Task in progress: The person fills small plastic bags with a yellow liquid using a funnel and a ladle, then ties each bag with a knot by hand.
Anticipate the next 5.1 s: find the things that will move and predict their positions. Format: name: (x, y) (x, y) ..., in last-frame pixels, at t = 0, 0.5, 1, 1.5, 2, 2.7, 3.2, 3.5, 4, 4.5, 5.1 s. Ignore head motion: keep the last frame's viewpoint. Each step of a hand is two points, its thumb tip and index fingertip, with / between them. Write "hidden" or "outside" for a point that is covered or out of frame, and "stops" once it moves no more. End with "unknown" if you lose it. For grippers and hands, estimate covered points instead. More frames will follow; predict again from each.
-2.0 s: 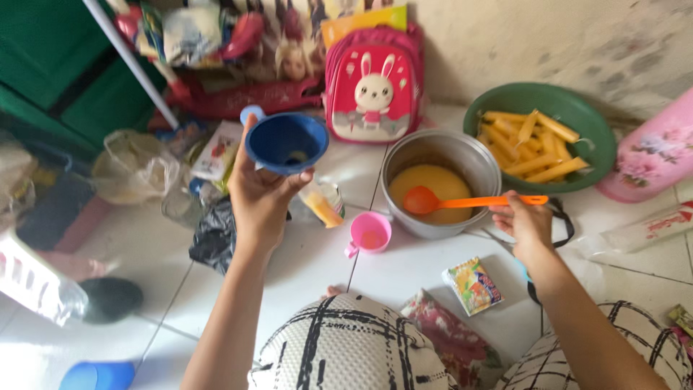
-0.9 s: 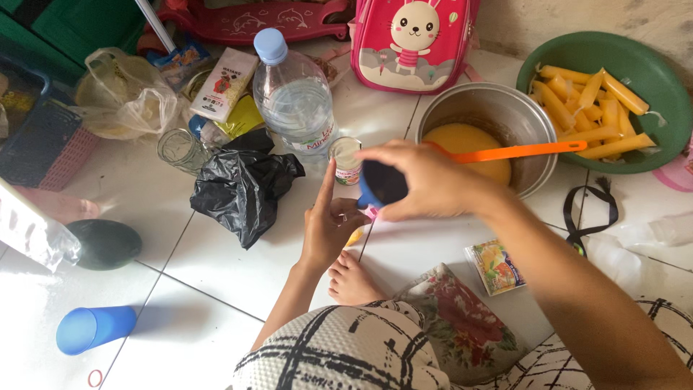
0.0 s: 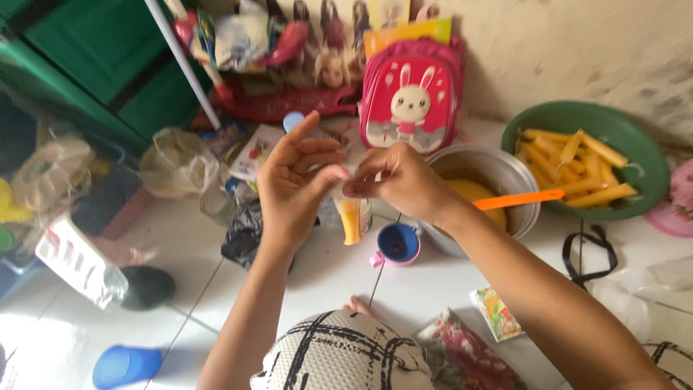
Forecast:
narrow clear plastic bag: (348, 213) (405, 159) (420, 154) (448, 171) (453, 142) (465, 170) (489, 192) (473, 173) (463, 164) (445, 170) (435, 202)
left hand: (346, 170)/(314, 115) (394, 129)/(395, 129) (404, 114)/(419, 105) (438, 128)/(444, 131) (463, 95)/(460, 114) (458, 123)/(473, 121) (484, 139)/(494, 146) (460, 93)/(472, 99) (448, 91)/(456, 100) (421, 93)/(433, 105) (458, 146)/(463, 157)
right hand: (346, 194)/(349, 191) (398, 126)/(394, 127) (414, 87)/(415, 85) (419, 88)/(411, 82) (499, 71)/(518, 33) (469, 75)/(467, 65) (460, 81)/(460, 90) (481, 84)/(534, 18) (478, 200)/(490, 191) (453, 219)/(482, 215) (508, 186)/(535, 148)

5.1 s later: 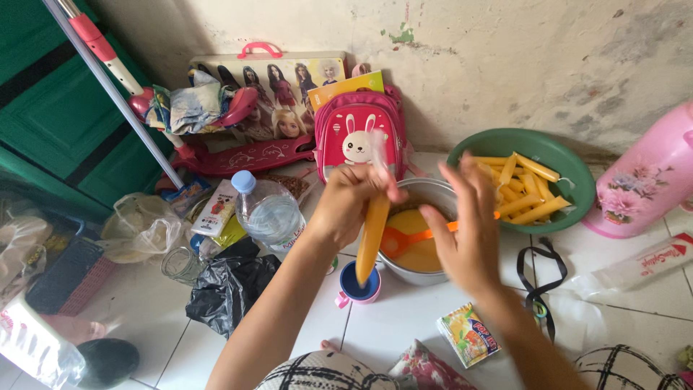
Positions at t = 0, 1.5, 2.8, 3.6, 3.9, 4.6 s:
narrow clear plastic bag: (374, 231) (426, 276) (390, 295) (398, 311) (398, 308) (393, 316)
left hand: (386, 179)/(392, 188) (406, 246)/(408, 241) (389, 296)/(391, 291) (395, 305)/(397, 300) (399, 307)/(398, 304) (388, 307)/(392, 307)
right hand: (429, 210)/(444, 175) (423, 244)/(420, 240) (393, 294)/(394, 281) (400, 301)/(403, 299) (397, 302)/(403, 302) (399, 303)/(399, 297)

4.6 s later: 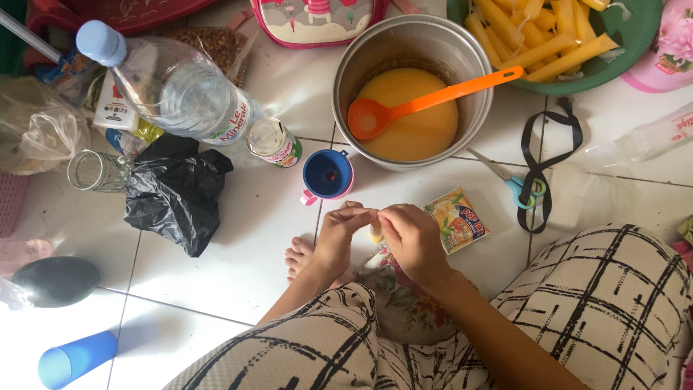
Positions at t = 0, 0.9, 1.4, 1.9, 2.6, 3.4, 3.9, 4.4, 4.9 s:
narrow clear plastic bag: (376, 230) (375, 227) (387, 214) (400, 241) (405, 236) (404, 240) (484, 214) hidden hidden
left hand: (370, 216)/(374, 214) (374, 218)/(375, 208) (385, 228)/(393, 218) (402, 243)/(409, 228) (407, 243)/(413, 234) (401, 245)/(414, 236) (466, 213)/(472, 159) outside (674, 168)/(659, 144)
right hand: (382, 218)/(382, 211) (383, 222)/(376, 206) (394, 230)/(402, 230) (401, 225)/(406, 237) (416, 236)/(431, 241) (406, 243)/(406, 256) (508, 180)/(494, 194) (631, 134)/(636, 144) (606, 194)/(622, 198)

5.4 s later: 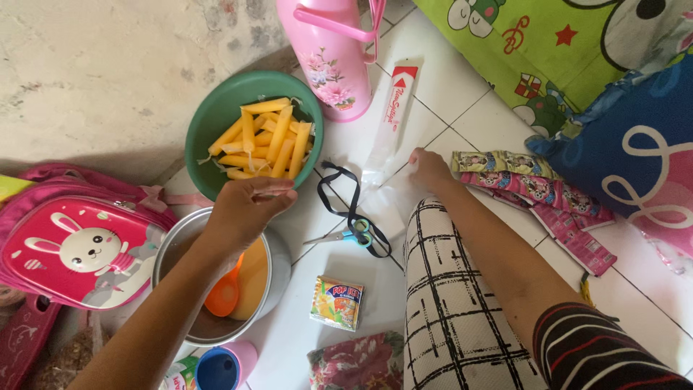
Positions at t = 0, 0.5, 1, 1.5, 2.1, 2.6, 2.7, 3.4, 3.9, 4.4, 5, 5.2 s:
blue plastic funnel: (217, 369) (217, 369) (217, 369) (217, 369) (217, 369) (217, 369) (217, 369) (217, 369) (217, 369) (215, 370) outside outside
narrow clear plastic bag: (396, 191) (401, 175) (166, 195) (147, 285) (171, 319) (186, 378) (170, 364) (162, 384) outside outside outside outside
left hand: (294, 197)/(293, 186) (259, 212)/(261, 199) (174, 238)/(197, 223) (144, 303)/(130, 294) (134, 354)/(143, 343) (172, 363)/(173, 341) (164, 364)/(155, 338) (194, 374)/(184, 357) outside outside outside outside
right hand: (415, 176)/(414, 166) (406, 147)/(408, 149) (199, 194)/(211, 165) (188, 274)/(193, 238) (243, 342)/(229, 302) (160, 345)/(147, 307) (164, 343)/(149, 308) (161, 389)/(161, 377) (139, 386)/(143, 375) (242, 385)/(247, 385) outside/(161, 389) outside

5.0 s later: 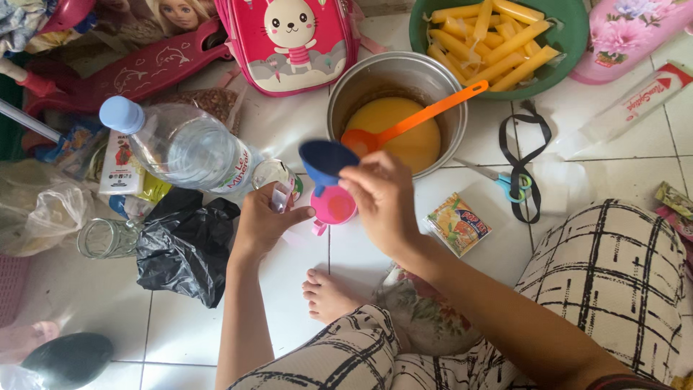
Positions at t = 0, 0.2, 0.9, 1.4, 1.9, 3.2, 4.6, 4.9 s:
blue plastic funnel: (327, 163) (316, 147) (319, 166) (344, 142) (373, 114) (410, 119) (323, 105) (295, 103)
orange plastic ladle: (407, 124) (407, 124) (407, 124) (398, 122) (441, 90) (482, 137) (489, 20) (420, 18)
narrow clear plastic bag: (284, 208) (295, 209) (327, 220) (351, 195) (366, 180) (387, 180) (330, 160) (317, 150)
round metal pot: (397, 116) (397, 116) (397, 116) (397, 116) (414, 116) (442, 120) (382, 143) (382, 143)
left hand: (315, 212)/(293, 207) (324, 213)/(303, 207) (321, 200)/(326, 189) (348, 165)/(344, 168) (366, 142)/(358, 140) (392, 144)/(387, 135) (334, 136)/(329, 128) (317, 128)/(314, 118)
right hand: (343, 183)/(344, 175) (338, 173)/(340, 160) (393, 127)/(398, 106) (404, 111)/(402, 103) (449, 100)/(443, 91) (506, 146)/(499, 137) outside outside

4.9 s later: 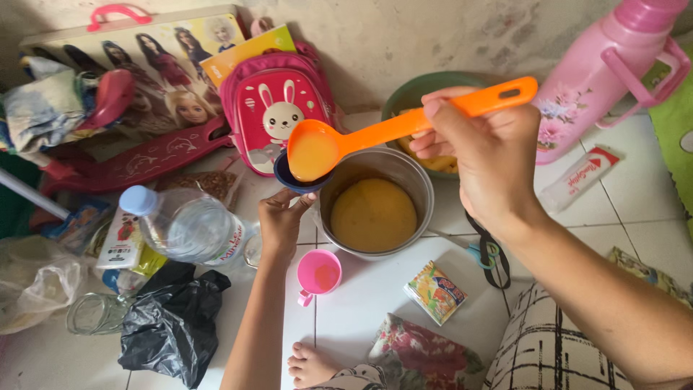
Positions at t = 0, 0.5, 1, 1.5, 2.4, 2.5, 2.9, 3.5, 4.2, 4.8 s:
blue plastic funnel: (298, 177) (267, 169) (252, 163) (246, 158) (307, 89) (320, 101) (325, 136) (293, 226) (306, 303) (306, 303)
orange plastic ladle: (398, 127) (343, 136) (319, 146) (373, 98) (415, 212) (420, 212) (350, 284) stops
narrow clear plastic bag: (315, 214) (296, 213) (283, 209) (282, 211) (331, 171) (339, 176) (331, 204) (234, 284) (269, 237) (317, 203)
left hand: (315, 196)/(313, 188) (289, 188)/(287, 180) (277, 181)/(274, 175) (272, 182)/(269, 171) (329, 129)/(323, 128) (339, 138)/(337, 140) (333, 168)/(334, 164) (235, 255)/(221, 237) (258, 191)/(253, 192) (302, 174)/(315, 163)
right hand: (439, 105)/(429, 103) (384, 123)/(377, 111) (366, 150)/(359, 128) (446, 70)/(440, 68) (431, 212)/(436, 201) (436, 213)/(474, 188) (333, 185)/(340, 72) (288, 252)/(291, 182) (269, 208)/(264, 184) (278, 152)/(277, 150)

